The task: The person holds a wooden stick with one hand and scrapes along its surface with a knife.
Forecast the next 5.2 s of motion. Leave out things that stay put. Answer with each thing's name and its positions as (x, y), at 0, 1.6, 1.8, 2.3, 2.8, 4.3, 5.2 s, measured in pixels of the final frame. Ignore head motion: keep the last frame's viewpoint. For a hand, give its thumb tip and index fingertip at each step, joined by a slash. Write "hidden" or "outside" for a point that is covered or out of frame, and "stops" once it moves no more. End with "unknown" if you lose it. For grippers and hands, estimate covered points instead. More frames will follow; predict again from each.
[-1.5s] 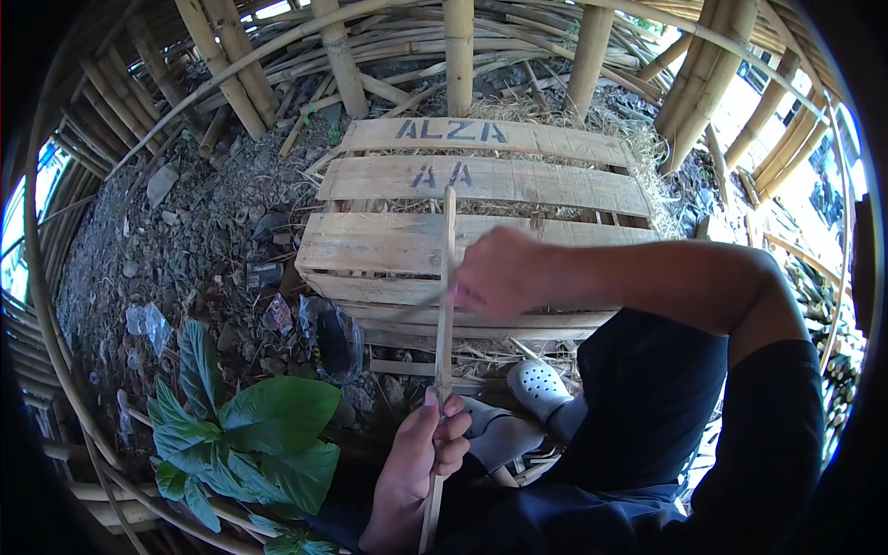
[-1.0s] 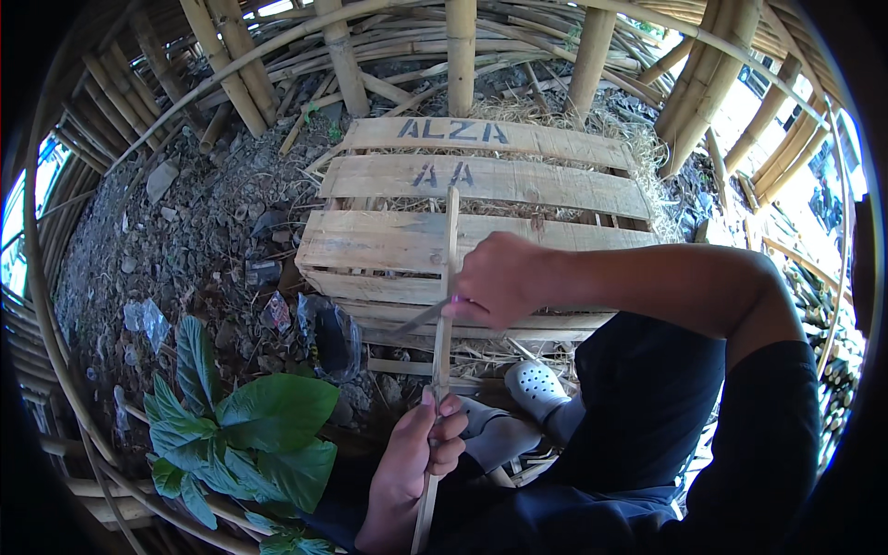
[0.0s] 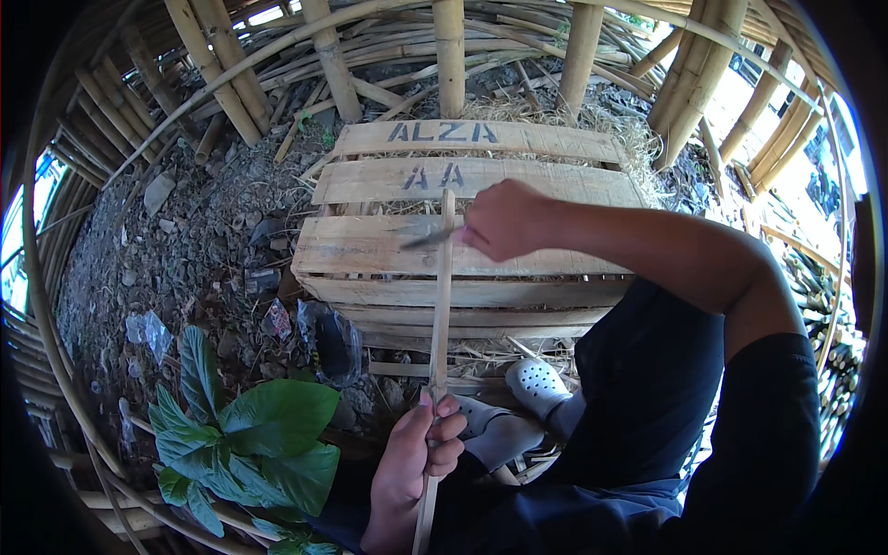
thin bamboo stick: (440, 355) (444, 356) (441, 357) (443, 356) (445, 357) (442, 335) (440, 325)
knife with pink handle: (452, 233) (460, 229) (453, 244) (454, 236) (459, 210) (427, 264) (428, 270)
left hand: (429, 394)/(441, 416) (431, 398)/(447, 422) (431, 398)/(446, 422) (432, 397)/(446, 421) (432, 397)/(445, 421) (435, 382)/(458, 401) (427, 372)/(451, 382)
right hand: (459, 235)/(497, 233) (478, 240)/(503, 238) (473, 247)/(496, 249) (473, 231)/(495, 229) (476, 213)/(499, 214) (432, 286)/(472, 286) (426, 291)/(469, 291)

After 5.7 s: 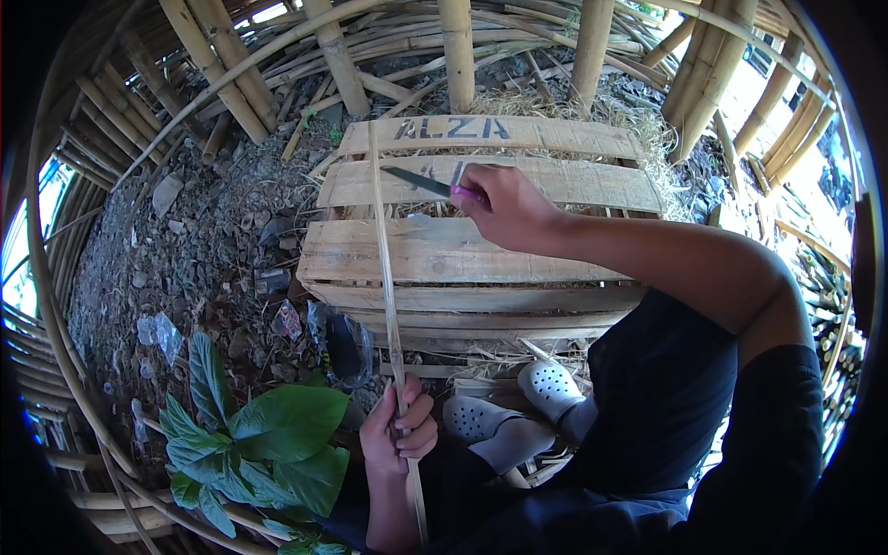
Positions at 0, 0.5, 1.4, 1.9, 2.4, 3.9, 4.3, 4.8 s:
thin bamboo stick: (391, 316) (379, 311) (383, 316) (406, 326) (430, 329) (454, 357) (461, 360) (464, 359)
knife with pink handle: (450, 190) (418, 231) (407, 227) (450, 158) (451, 244) (451, 327) (467, 270) (474, 252)
left hand: (386, 386)/(404, 400) (361, 412)/(393, 417) (363, 414)/(399, 416) (399, 383)/(412, 398) (423, 383)/(440, 401) (445, 395)/(451, 412) (450, 401)/(455, 422) (452, 400)/(458, 423)
right hand: (457, 190)/(467, 191) (432, 234)/(436, 231) (424, 222)/(431, 219) (466, 176)/(473, 166) (467, 255)/(484, 255) (463, 304)/(496, 307) (476, 262)/(512, 271) (484, 239)/(506, 243)

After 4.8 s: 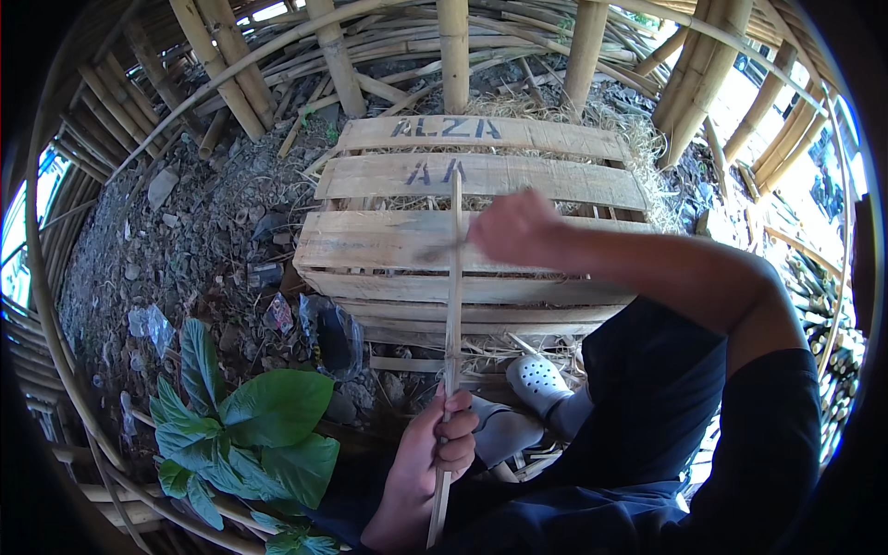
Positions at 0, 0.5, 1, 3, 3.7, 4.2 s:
knife with pink handle: (462, 244) (457, 270) (461, 246) (449, 241) (458, 233) (466, 223)
right hand: (472, 231)/(493, 237) (471, 229)/(506, 235) (475, 218)/(508, 225) (461, 212)/(496, 225) (468, 210)/(505, 218) (476, 196)/(508, 205)

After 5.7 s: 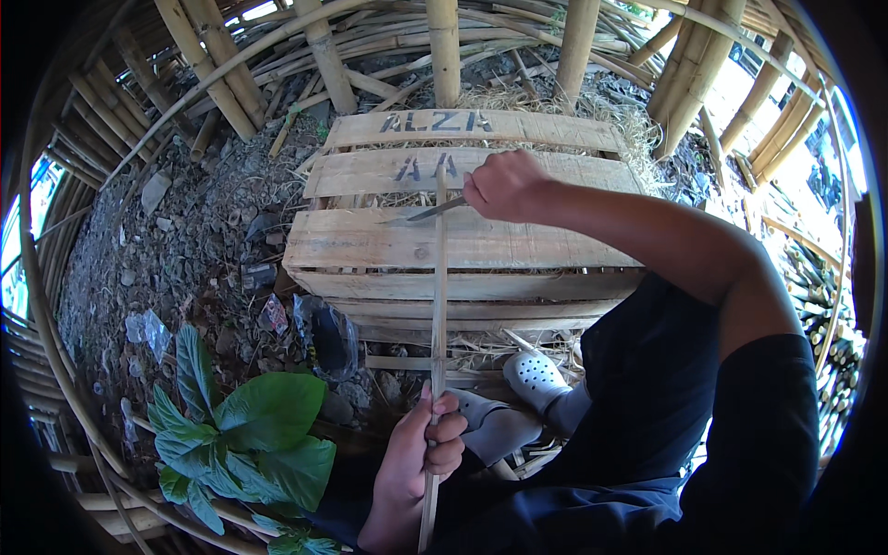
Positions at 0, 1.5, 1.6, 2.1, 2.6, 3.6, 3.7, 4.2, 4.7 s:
thin bamboo stick: (438, 347) (446, 353) (447, 352) (454, 327) (426, 329) (449, 340) (448, 342) (436, 342) (441, 347)
knife with pink handle: (458, 203) hidden (457, 146) (445, 222) (495, 240) (461, 209) (462, 203) (465, 209) (460, 237)
left hand: (428, 392)/(437, 415) (433, 401)/(442, 423) (432, 399)/(443, 422) (418, 349)/(466, 361) (411, 342)/(429, 368) (422, 376)/(437, 403) (426, 377)/(439, 405) (419, 377)/(429, 399) (422, 377)/(433, 400)
right hand: (463, 182)/(497, 198) (505, 120)/(530, 141) (459, 154)/(508, 187) (431, 231)/(473, 244) (515, 257)/(535, 255) (471, 210)/(511, 213) (478, 208)/(516, 212) (475, 216)/(515, 214) (470, 227)/(505, 221)

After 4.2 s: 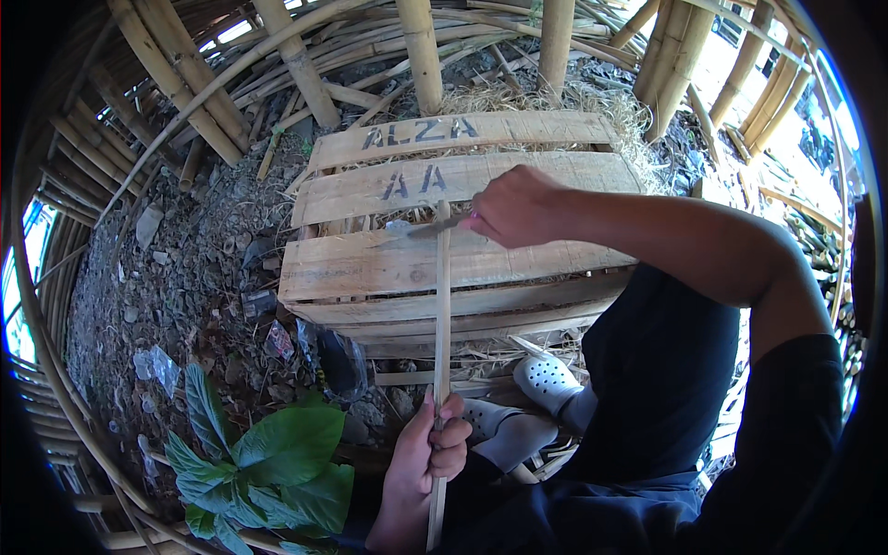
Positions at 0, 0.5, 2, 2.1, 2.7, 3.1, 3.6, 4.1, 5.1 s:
thin bamboo stick: (443, 361) (448, 366) (452, 369) (453, 370) (466, 373) (462, 368) (454, 368) stops
knife with pink handle: (459, 219) (457, 249) (455, 219) (455, 218) (489, 117) (468, 189) (453, 194) (443, 218) (448, 172)
left hand: (428, 398)/(441, 419) (432, 398)/(445, 419) (433, 396)/(451, 422) (435, 396)/(451, 421) (442, 406)/(457, 433) (440, 399)/(459, 427) stops
right hand: (469, 226)/(511, 220) (465, 239)/(502, 228) (462, 222)/(504, 224) (460, 220)/(502, 226) (489, 125)/(528, 145) (469, 218)/(486, 193) (460, 219)/(469, 203) (467, 217)/(467, 214) (460, 193)/(476, 192)

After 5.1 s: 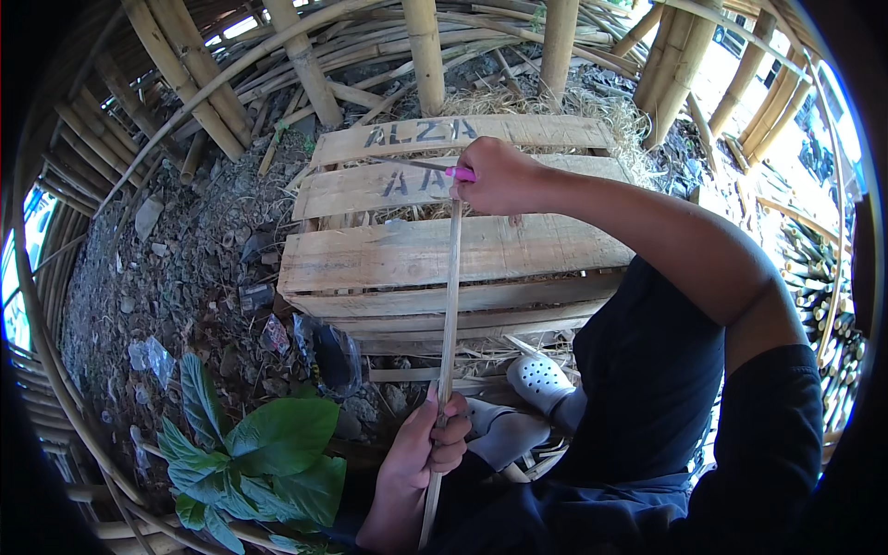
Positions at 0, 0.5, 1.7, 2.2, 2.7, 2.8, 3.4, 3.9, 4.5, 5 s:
knife with pink handle: (448, 171) (508, 70) (440, 182) (448, 164) (460, 142) (455, 154) (441, 179) (451, 158) (488, 133) (477, 150)
right hand: (459, 191)/(474, 191) (486, 101)/(500, 114) (457, 199)/(459, 188) (454, 187)/(469, 179) (451, 173)/(466, 173) (451, 181)/(466, 178) (459, 195)/(455, 187) (465, 176)/(467, 172) (480, 157)/(488, 157) (479, 166)/(488, 166)

